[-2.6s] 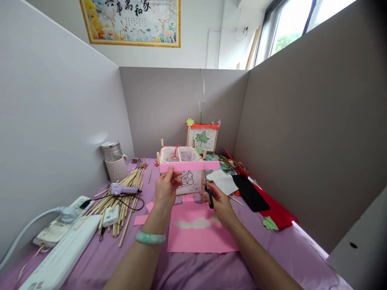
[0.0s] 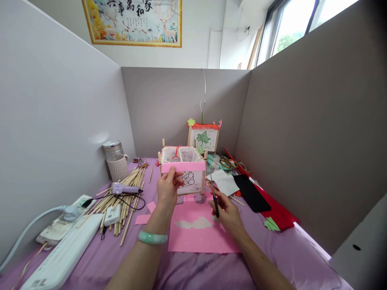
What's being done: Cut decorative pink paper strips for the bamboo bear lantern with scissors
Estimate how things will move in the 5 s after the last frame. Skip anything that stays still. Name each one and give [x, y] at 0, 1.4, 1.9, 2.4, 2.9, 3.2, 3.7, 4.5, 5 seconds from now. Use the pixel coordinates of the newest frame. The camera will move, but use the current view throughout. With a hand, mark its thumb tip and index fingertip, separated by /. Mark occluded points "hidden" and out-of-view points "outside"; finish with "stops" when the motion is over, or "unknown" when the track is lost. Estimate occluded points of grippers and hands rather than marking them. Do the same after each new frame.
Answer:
black-handled scissors: [214, 196] [211, 222] stops
right hand: [210, 200]/[211, 192] [209, 199]/[201, 184] [202, 181]/[198, 162] [200, 181]/[200, 161] [200, 181]/[199, 162] [200, 181]/[198, 163] [200, 181]/[198, 162] [201, 183]/[200, 163] [203, 175]/[205, 168]

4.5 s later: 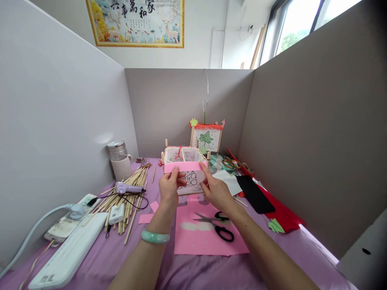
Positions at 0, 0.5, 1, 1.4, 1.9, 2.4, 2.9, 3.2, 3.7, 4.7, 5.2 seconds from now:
pink paper strip: [186, 167] [185, 168] [186, 172] [186, 169] [186, 167] [186, 167] [186, 167] [186, 167] [185, 167] [186, 167] [190, 176]
left hand: [179, 167]/[180, 173] [179, 168]/[181, 175] [179, 172]/[181, 179] [178, 169]/[180, 175] [177, 168]/[181, 175] [177, 168]/[180, 174] [178, 166]/[178, 173] [178, 167]/[178, 173] [178, 166]/[178, 172] [177, 167]/[179, 173] [181, 174]/[182, 182]
right hand: [203, 183]/[203, 163] [206, 176]/[208, 168] [206, 173]/[207, 175] [206, 170]/[207, 173] [206, 167]/[207, 171] [206, 166]/[209, 172] [206, 166]/[209, 172] [206, 166]/[209, 172] [206, 164]/[209, 171] [206, 166]/[209, 173] [219, 178]/[214, 182]

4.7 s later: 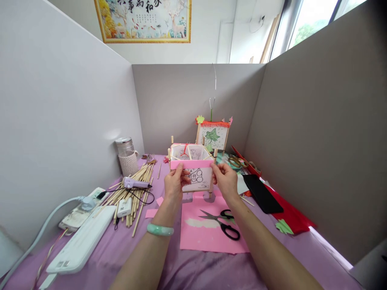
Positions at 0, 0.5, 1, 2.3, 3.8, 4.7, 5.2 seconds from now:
pink paper strip: [192, 164] [197, 173] [205, 180] [200, 189] [209, 194] [207, 197] [210, 205]
left hand: [184, 164]/[185, 170] [188, 171]/[189, 179] [188, 176]/[190, 182] [203, 187]/[203, 186] [211, 193]/[206, 197] [205, 188]/[214, 197] [211, 200]/[212, 205]
right hand: [213, 163]/[215, 171] [227, 176]/[220, 180] [227, 184]/[225, 189] [214, 192]/[212, 190] [213, 195]/[216, 207] [219, 189]/[219, 194] [218, 189]/[219, 193]

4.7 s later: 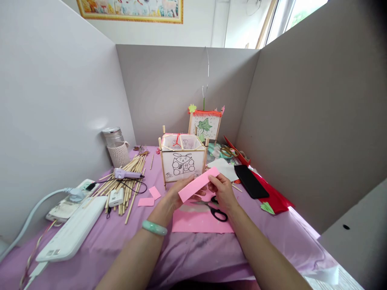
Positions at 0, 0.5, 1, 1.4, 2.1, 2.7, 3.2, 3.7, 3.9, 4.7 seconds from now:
pink paper strip: [198, 184] [201, 192] [195, 177] [189, 176] [187, 175] [190, 180] stops
black-handled scissors: [210, 206] [210, 206] [210, 206] [210, 206] [209, 205] [220, 177] [205, 195] stops
left hand: [196, 176]/[205, 184] [202, 187]/[202, 191] [189, 172]/[188, 173] [194, 175]/[194, 180] [190, 173]/[189, 178] [196, 179]/[195, 184] [193, 176]/[191, 181] [194, 178]/[193, 181] stops
right hand: [209, 177]/[209, 181] [208, 176]/[209, 180] [210, 176]/[210, 179] [209, 184]/[209, 188] [219, 210]/[219, 210] [224, 186]/[221, 181] [203, 199]/[198, 191] [203, 203]/[198, 193] [202, 203]/[198, 194] [202, 202]/[200, 196]

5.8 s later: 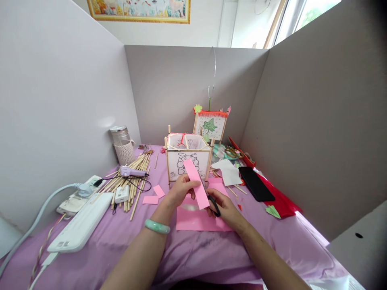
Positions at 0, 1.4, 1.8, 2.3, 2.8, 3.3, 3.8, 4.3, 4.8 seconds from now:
pink paper strip: [197, 183] [197, 183] [198, 183] [198, 185] [198, 185] [196, 181] [200, 177] [197, 177] [199, 198]
black-handled scissors: [209, 197] [208, 196] [208, 195] [208, 195] [208, 194] [213, 189] [216, 190] [215, 188] [222, 184]
left hand: [202, 183]/[201, 186] [202, 184]/[201, 187] [201, 184]/[200, 187] [203, 186]/[202, 189] [203, 186]/[202, 189] [201, 181]/[199, 184] [201, 176]/[202, 186] [206, 186]/[205, 191] [212, 196]/[217, 191]
right hand: [206, 201]/[202, 194] [205, 203]/[202, 196] [206, 201]/[202, 194] [206, 200]/[202, 194] [206, 199]/[203, 194] [210, 194]/[208, 187] [210, 194]/[211, 187] [208, 195]/[211, 184] [218, 186]/[216, 181]

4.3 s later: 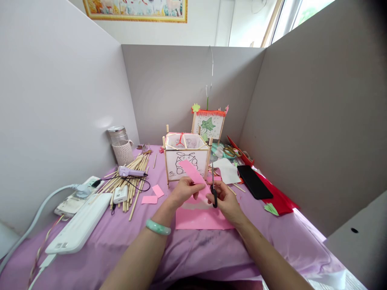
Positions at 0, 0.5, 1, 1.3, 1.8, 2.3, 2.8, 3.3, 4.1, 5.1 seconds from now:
pink paper strip: [196, 176] [198, 197] [203, 198] [202, 193] [197, 180] [196, 182] [198, 180] [197, 182] [200, 176] [206, 203]
black-handled scissors: [213, 187] [221, 183] [224, 182] [223, 181] [214, 186] [221, 181] [223, 182] [222, 182] [219, 182] [228, 181]
left hand: [205, 184]/[204, 190] [210, 194]/[216, 189] [209, 189]/[208, 197] [209, 190]/[206, 195] [199, 175]/[197, 176] [201, 184]/[202, 175] [202, 183]/[202, 171] [209, 194]/[211, 178] [207, 184]/[204, 187] [212, 198]/[214, 203]
right hand: [207, 194]/[210, 183] [216, 185]/[215, 180] [217, 185]/[218, 178] [219, 183]/[218, 179] [209, 192]/[209, 184] [216, 183]/[217, 179] [215, 186]/[217, 179] [215, 186]/[216, 179] [214, 186]/[215, 180] [221, 184]/[223, 177]

